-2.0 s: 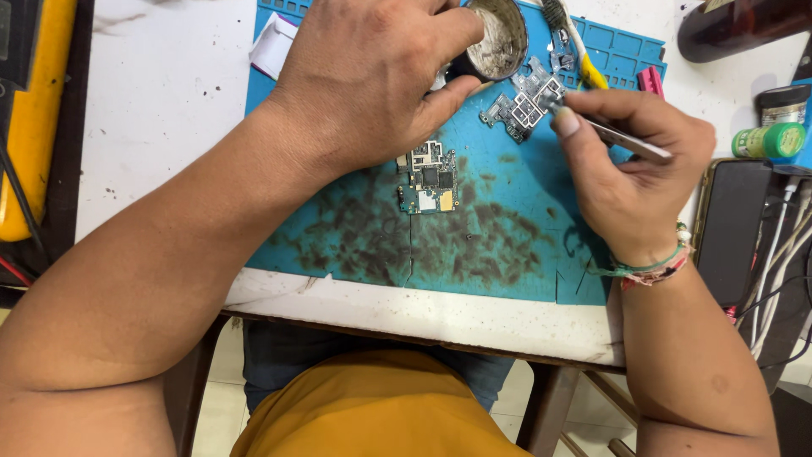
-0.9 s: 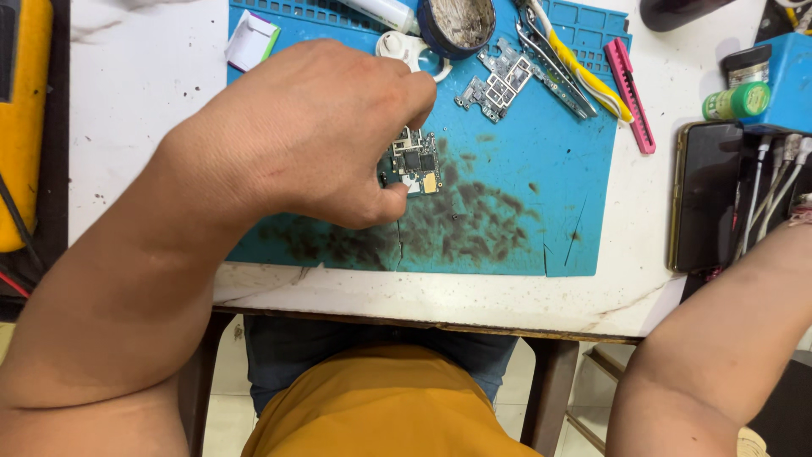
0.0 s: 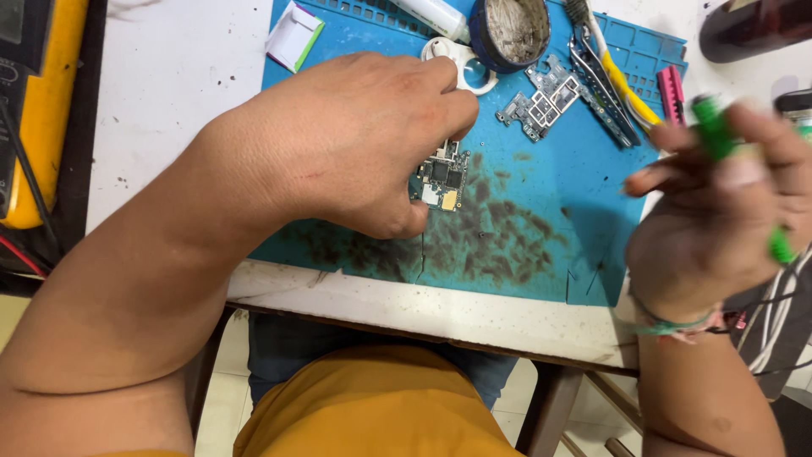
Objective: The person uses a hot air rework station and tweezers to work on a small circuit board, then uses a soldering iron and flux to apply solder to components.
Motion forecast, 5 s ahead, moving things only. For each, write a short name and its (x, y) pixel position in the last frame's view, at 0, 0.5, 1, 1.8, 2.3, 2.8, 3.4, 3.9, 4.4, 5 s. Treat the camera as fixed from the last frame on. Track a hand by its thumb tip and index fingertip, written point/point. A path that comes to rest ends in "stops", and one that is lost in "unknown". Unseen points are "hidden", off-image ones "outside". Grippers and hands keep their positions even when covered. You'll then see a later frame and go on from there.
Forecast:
green-handled soldering iron: (736, 171) (597, 210) (580, 211) stops
right hand: (718, 164)/(711, 147) (562, 192)/(571, 194) (541, 200)/(552, 197) stops

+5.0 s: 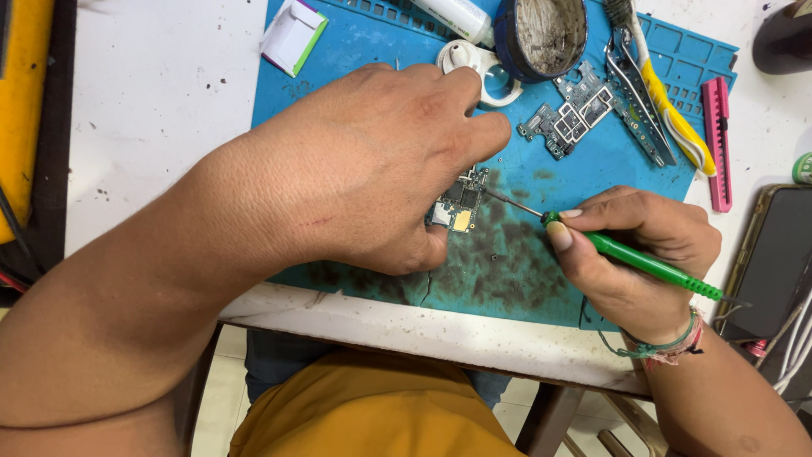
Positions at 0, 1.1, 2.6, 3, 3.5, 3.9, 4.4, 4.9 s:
small circuit board with yellow and white patches: (457, 198) (457, 199) (459, 199) (484, 170) (439, 177) (449, 200) (459, 197) (459, 199)
green-handled soldering iron: (605, 245) (605, 244) (618, 245) (655, 237) (622, 244) (609, 258) stops
left hand: (426, 233)/(465, 145) (423, 233)/(465, 145) (426, 232)/(469, 143) (452, 188)/(476, 145) (422, 224)/(422, 114) (435, 232)/(443, 150) (428, 237)/(446, 151) (429, 234)/(454, 152)
right hand: (560, 228)/(574, 226) (559, 231)/(573, 224) (576, 225)/(590, 225) (625, 207)/(639, 205) (589, 225)/(600, 224) (571, 240)/(583, 235) (569, 240)/(583, 236) (561, 240)/(575, 238)

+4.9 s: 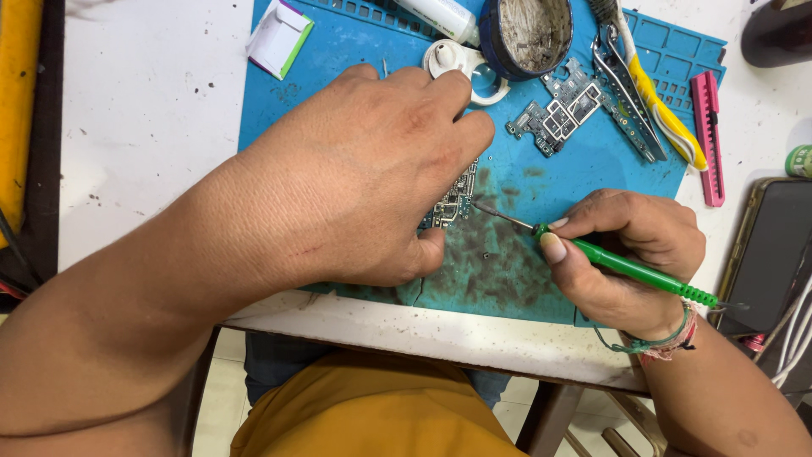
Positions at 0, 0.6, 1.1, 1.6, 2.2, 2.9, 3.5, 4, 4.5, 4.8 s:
green-handled soldering iron: (596, 255) (589, 254) (588, 254) (588, 254) (603, 233) (594, 228) (594, 232) (596, 253) stops
right hand: (552, 236)/(566, 234) (547, 236)/(561, 232) (546, 236)/(561, 233) (546, 237)/(561, 233) (559, 217)/(574, 214) (553, 215)/(566, 208) (554, 218)/(566, 211) (553, 236)/(566, 231) stops

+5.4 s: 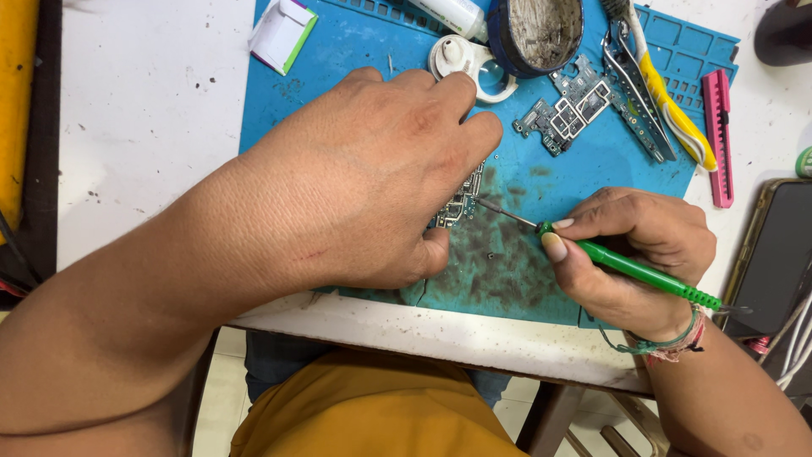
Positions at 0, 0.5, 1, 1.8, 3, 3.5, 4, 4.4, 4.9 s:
small circuit board with yellow and white patches: (458, 198) (457, 198) (457, 198) (457, 198) (457, 193) (457, 191) (456, 192) (455, 191) (433, 224)
green-handled soldering iron: (600, 255) (599, 255) (599, 255) (600, 255) (599, 254) (599, 252) (598, 253) (620, 249) (607, 243)
left hand: (426, 239)/(452, 149) (425, 238)/(452, 148) (427, 238)/(450, 148) (425, 236)/(449, 150) (429, 228)/(443, 144) (429, 229)/(442, 143) (430, 229)/(442, 144) (436, 231)/(456, 141) (427, 270)/(432, 173)
right hand: (556, 238)/(569, 231) (556, 237)/(568, 231) (554, 236)/(569, 231) (554, 236)/(568, 231) (556, 233)/(571, 229) (557, 232)/(570, 229) (554, 233)/(569, 229) (582, 226)/(594, 227) (571, 225)/(584, 221)

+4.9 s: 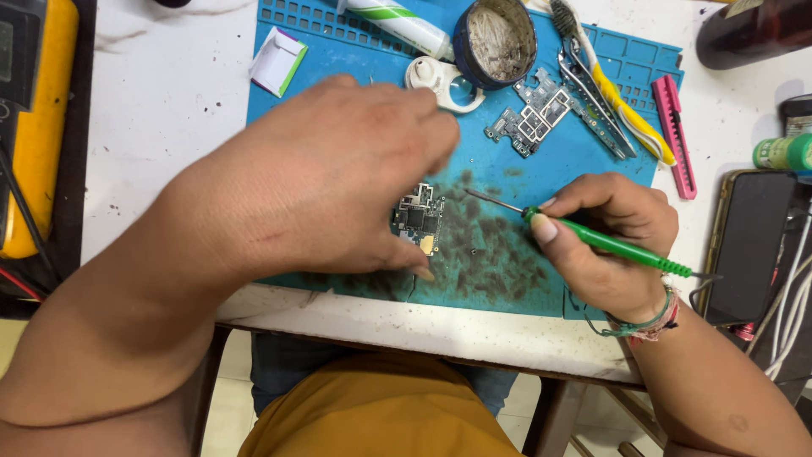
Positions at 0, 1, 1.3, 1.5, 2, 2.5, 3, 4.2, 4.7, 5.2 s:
metal tweezers: (593, 98) (593, 98) (593, 98) (593, 98) (593, 98) (593, 98) (593, 98) (716, 28) (783, 32) (739, 154)
small circuit board with yellow and white patches: (417, 218) (420, 215) (420, 215) (421, 214) (427, 210) (489, 280) (580, 160) (531, 174) (520, 180) (516, 165)
green-handled soldering iron: (580, 231) (545, 239) (545, 238) (547, 240) (620, 232) outside outside outside hidden hidden
left hand: (415, 261)/(413, 173) (398, 246)/(427, 170) (399, 245)/(427, 168) (399, 247)/(431, 166) (408, 244)/(432, 174) (460, 316)/(497, 236) (529, 215)/(582, 105) (487, 229)/(535, 120) (480, 237)/(526, 120) (477, 230)/(519, 111)
right hand: (546, 217)/(557, 212) (510, 239)/(523, 227) (510, 238)/(523, 226) (517, 237)/(529, 228) (566, 195)/(577, 195) (717, 391)/(719, 388) outside outside outside (741, 128)/(751, 104)

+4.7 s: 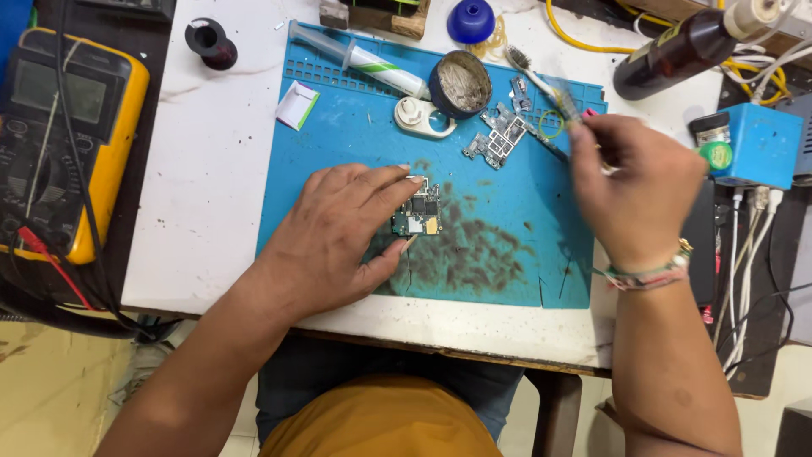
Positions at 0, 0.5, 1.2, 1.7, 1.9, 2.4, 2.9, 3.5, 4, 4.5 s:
metal tweezers: (568, 117) (563, 186) (540, 191) (528, 196) (527, 196) (525, 197) (526, 207) (517, 213) stops
left hand: (402, 245)/(413, 176) (400, 241)/(410, 172) (402, 245)/(410, 179) (404, 242)/(409, 182) (404, 243)/(410, 184) (405, 245)/(409, 193) stops
right hand: (575, 126)/(588, 126) (525, 171)/(527, 158) (507, 171)/(516, 160) (493, 188)/(501, 170) (492, 189)/(498, 172) (490, 190)/(495, 175) (485, 198)/(491, 186) (482, 207)/(485, 195) stops

